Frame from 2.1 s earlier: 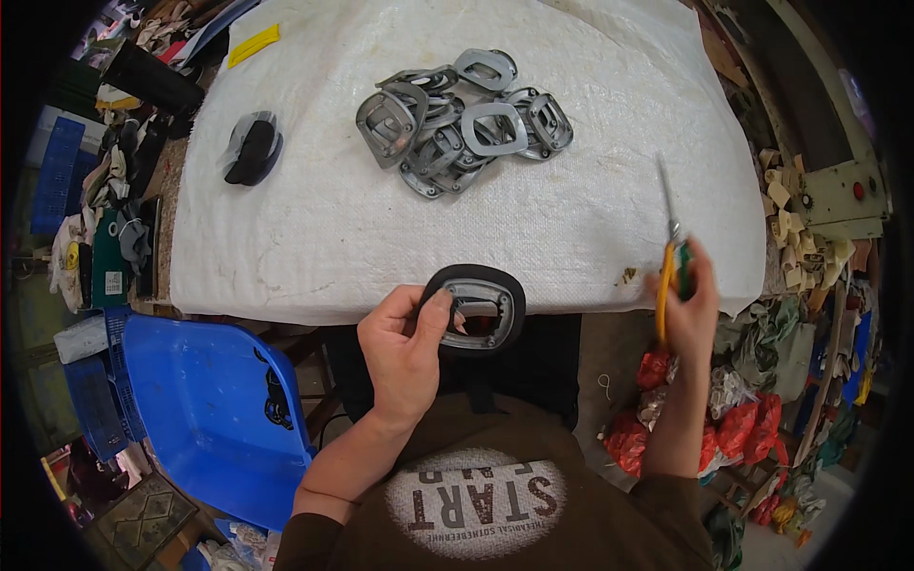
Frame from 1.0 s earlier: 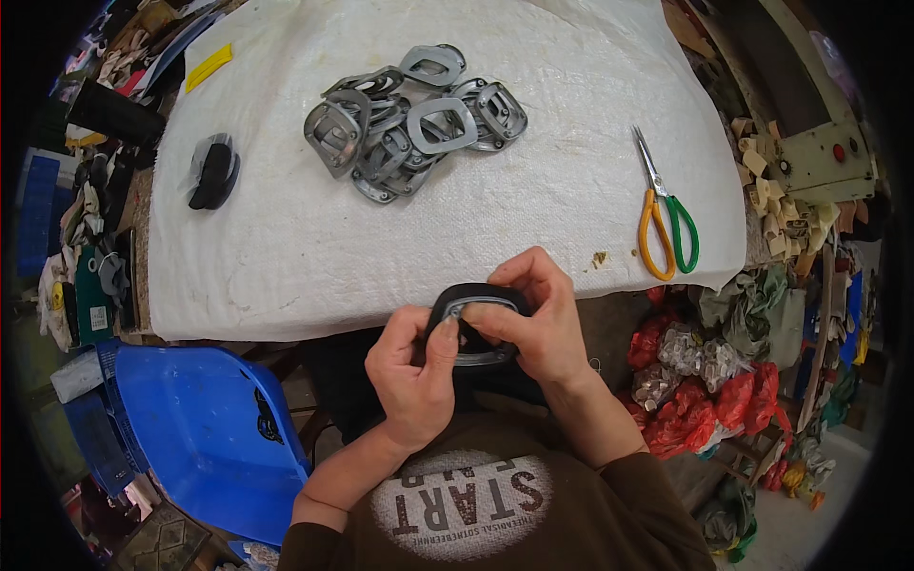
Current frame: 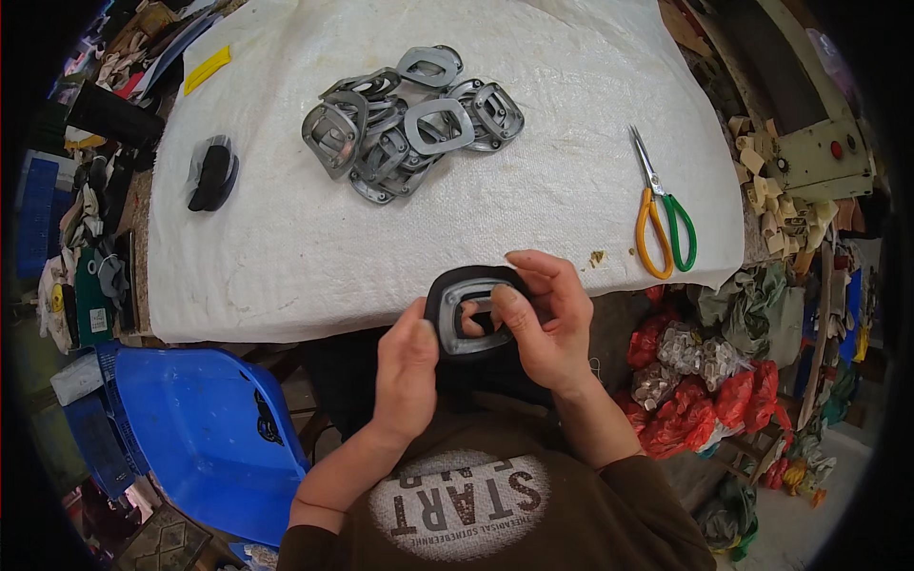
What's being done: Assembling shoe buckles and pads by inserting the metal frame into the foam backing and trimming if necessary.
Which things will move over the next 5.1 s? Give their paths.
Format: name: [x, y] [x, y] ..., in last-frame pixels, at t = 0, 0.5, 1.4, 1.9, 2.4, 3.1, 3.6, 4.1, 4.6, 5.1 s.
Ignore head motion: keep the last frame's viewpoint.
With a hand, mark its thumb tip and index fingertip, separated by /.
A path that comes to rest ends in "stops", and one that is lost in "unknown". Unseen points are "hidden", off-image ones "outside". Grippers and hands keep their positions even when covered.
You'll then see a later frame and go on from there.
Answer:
metal buckle frame with black foam pad: [476, 311] [477, 317] [477, 319] [472, 317] [476, 312] [459, 300] [452, 302] [449, 295] [452, 304] [445, 298]
left hand: [433, 313]/[453, 311] [447, 313]/[468, 310] [396, 297]/[458, 312] [444, 320]/[454, 320] [446, 318]/[457, 316] [432, 305]/[443, 309] [418, 300]/[428, 304] [425, 300]/[433, 302] [421, 299]/[431, 303] [414, 302]/[422, 311]
right hand: [500, 295]/[511, 255] [495, 306]/[503, 257] [493, 297]/[516, 231] [498, 299]/[511, 236] [531, 311]/[508, 251] [484, 357]/[478, 321] [479, 366]/[471, 356] [509, 363]/[486, 347] [503, 358]/[503, 351] [499, 322]/[511, 266]

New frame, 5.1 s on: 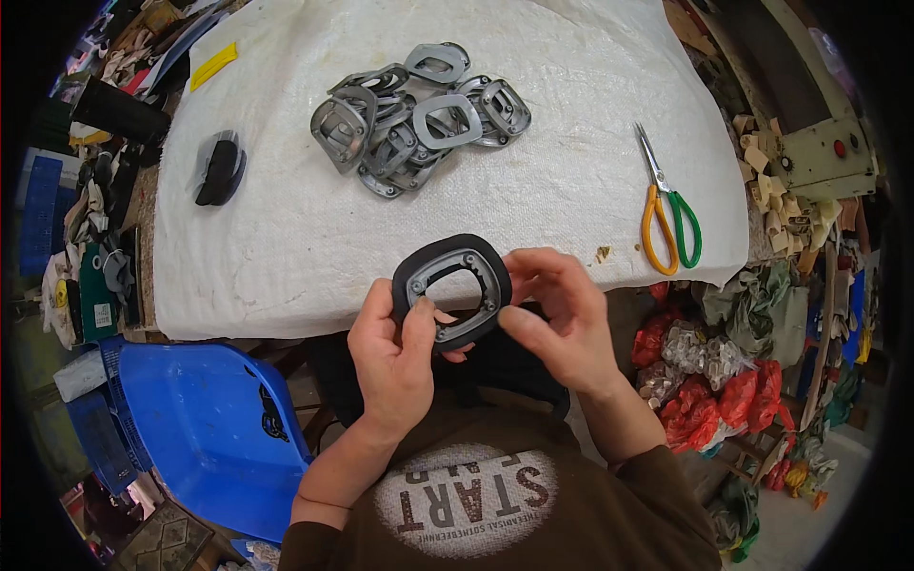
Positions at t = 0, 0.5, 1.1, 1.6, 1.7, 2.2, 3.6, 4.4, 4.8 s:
metal buckle frame with black foam pad: [451, 291] [457, 298] [461, 299] [473, 301] [477, 308] [483, 308] [487, 310] [485, 309] [491, 305]
left hand: [421, 296]/[429, 304] [433, 306]/[437, 314] [435, 308]/[441, 313] [444, 309]/[453, 317] [445, 313]/[454, 320] [460, 322]/[461, 327] [466, 319]/[460, 325] [455, 306]/[463, 311] [443, 309]/[465, 309]
right hand: [506, 315]/[517, 260] [489, 315]/[492, 263] [501, 301]/[506, 247] [498, 293]/[507, 244] [498, 294]/[509, 245] [491, 296]/[497, 252] [474, 306]/[493, 249] [486, 293]/[498, 244] [502, 280]/[508, 237]

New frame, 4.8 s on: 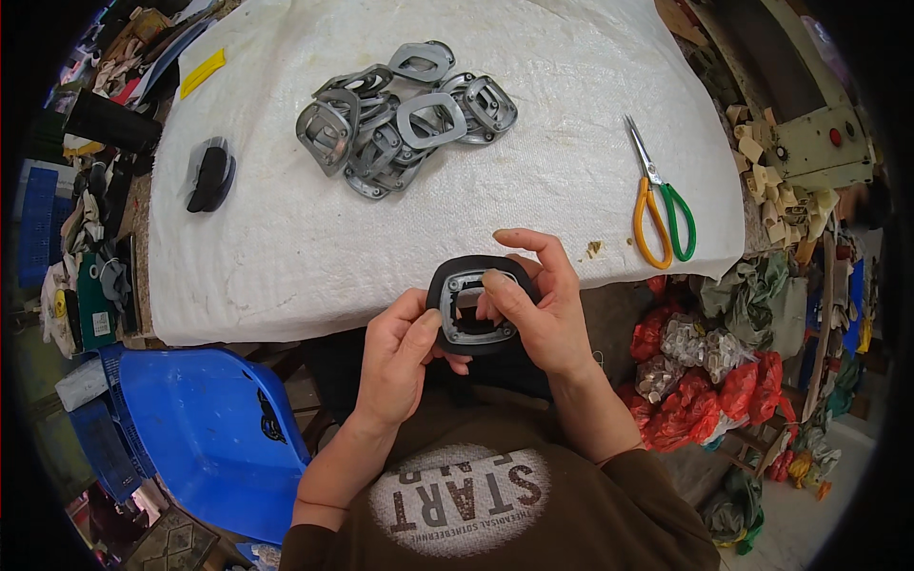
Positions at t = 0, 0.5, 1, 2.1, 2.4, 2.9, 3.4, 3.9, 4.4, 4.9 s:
metal buckle frame with black foam pad: [480, 304] [467, 307] [459, 302] [465, 301] [462, 312] [464, 317] [468, 310] [454, 315] [467, 309] [453, 309]
left hand: [431, 309]/[454, 309] [441, 315]/[453, 318] [430, 307]/[442, 312] [433, 302]/[440, 283] [423, 296]/[428, 293] [424, 299]/[418, 302] [443, 303]/[430, 273] [438, 309]/[421, 293] [427, 307]/[425, 281] [435, 310]/[434, 316]
right hand: [491, 278]/[497, 235] [483, 288]/[487, 243] [480, 313]/[496, 260] [500, 294]/[490, 292] [489, 304]/[486, 303] [480, 320]/[488, 306] [483, 319]/[491, 305] [470, 328]/[478, 314] [481, 313]/[490, 305] [508, 294]/[490, 296]

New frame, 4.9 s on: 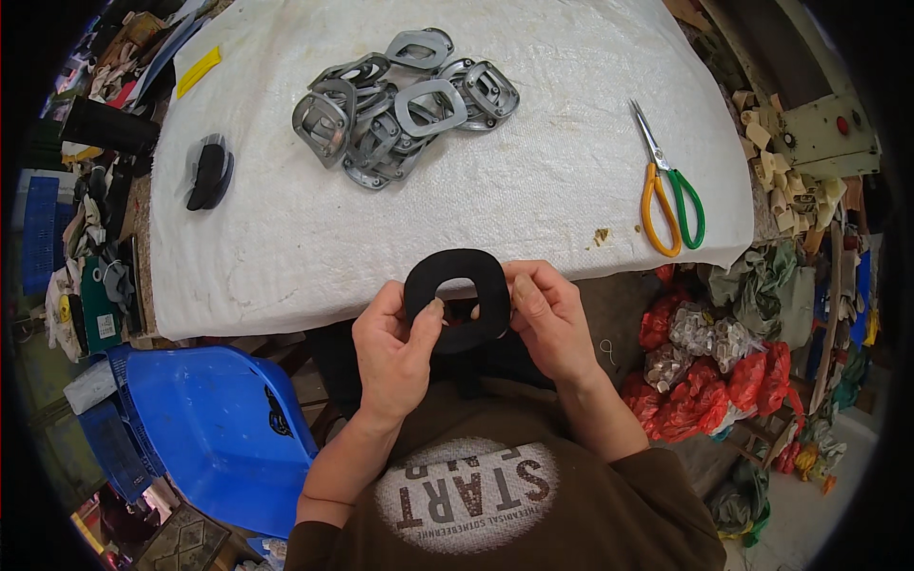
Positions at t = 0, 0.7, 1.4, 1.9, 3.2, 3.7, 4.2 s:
metal buckle frame with black foam pad: [457, 300] [464, 307] [475, 309] [461, 303] [460, 311] stops
left hand: [438, 302]/[438, 307] [448, 313]/[448, 307] [456, 316]/[452, 314] [442, 305]/[442, 305] [452, 317]/[455, 304] stops
right hand: [514, 283]/[495, 285] [513, 304]/[511, 308] [521, 289]/[508, 242] [541, 262]/[499, 239] [529, 304]/[506, 302] [523, 306]/[513, 310] [519, 300]/[501, 282]

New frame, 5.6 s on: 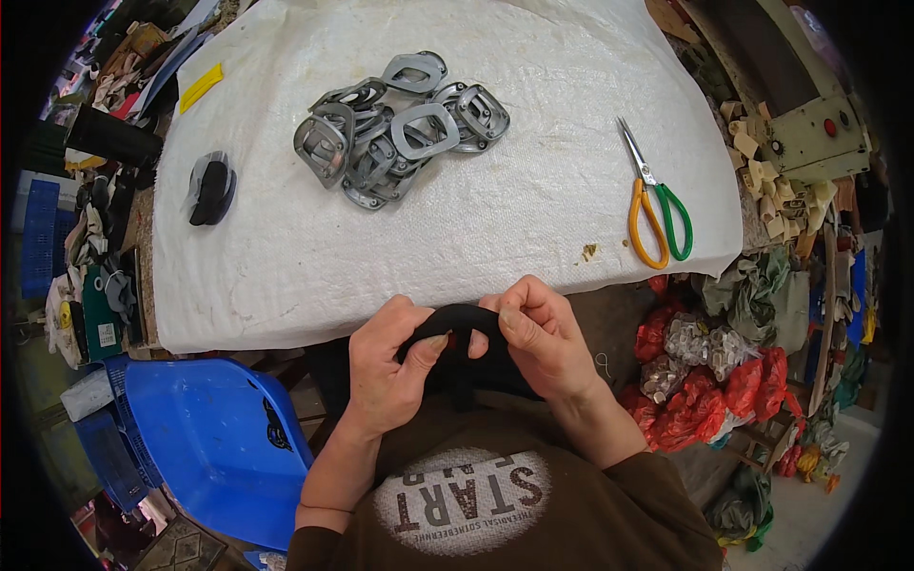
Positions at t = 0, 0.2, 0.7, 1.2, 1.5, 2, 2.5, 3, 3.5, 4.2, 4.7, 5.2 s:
metal buckle frame with black foam pad: [454, 333] [455, 335] [455, 335] [471, 345] [462, 325] [456, 307] [444, 325] [463, 357] [443, 335] [446, 332] [436, 326] [455, 352]
left hand: [452, 336]/[446, 324] [453, 337]/[446, 323] [453, 340]/[448, 326] [458, 339]/[453, 331] [451, 331]/[444, 320] [446, 312]/[438, 298] [444, 332]/[443, 319] [461, 352]/[455, 336] [456, 339]/[453, 326] [444, 323]/[442, 301] [434, 328]/[434, 325] [458, 350]/[453, 334]
right hand: [504, 314]/[499, 322] [504, 321]/[499, 331] [498, 319]/[491, 328] [498, 313]/[481, 320] [486, 335]/[483, 311] [503, 302]/[474, 298] [492, 311]/[485, 314] [499, 348]/[488, 351] [501, 328]/[488, 328] [507, 319]/[483, 315] [495, 321]/[482, 324] [492, 328]/[485, 341]

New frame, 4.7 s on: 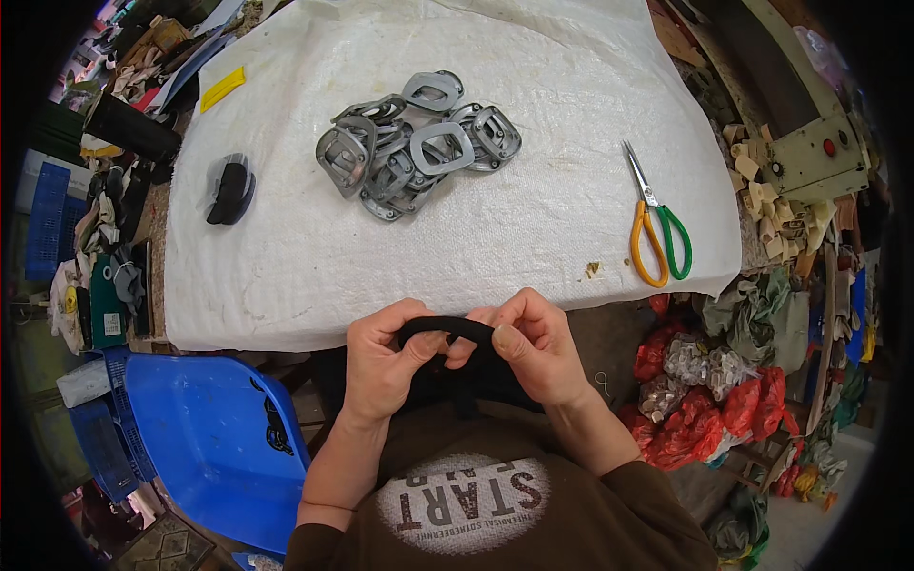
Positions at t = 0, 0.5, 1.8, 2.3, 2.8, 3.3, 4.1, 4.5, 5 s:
metal buckle frame with black foam pad: [446, 333] [462, 358] [447, 340] [469, 356] [461, 329] [471, 340] [456, 333] stops
left hand: [444, 334]/[443, 332] [465, 356]/[461, 341] [464, 341]/[461, 332] [482, 360]/[479, 346] [453, 331]/[449, 312] [462, 336]/[460, 338] [446, 322]/[445, 322] stops
right hand: [501, 330]/[488, 333] [498, 336]/[491, 349] [493, 336]/[487, 338] [494, 326]/[485, 329] [513, 321]/[501, 322] [519, 347]/[500, 348] [502, 333]/[492, 327] [503, 334]/[495, 330] [491, 335]/[490, 336]

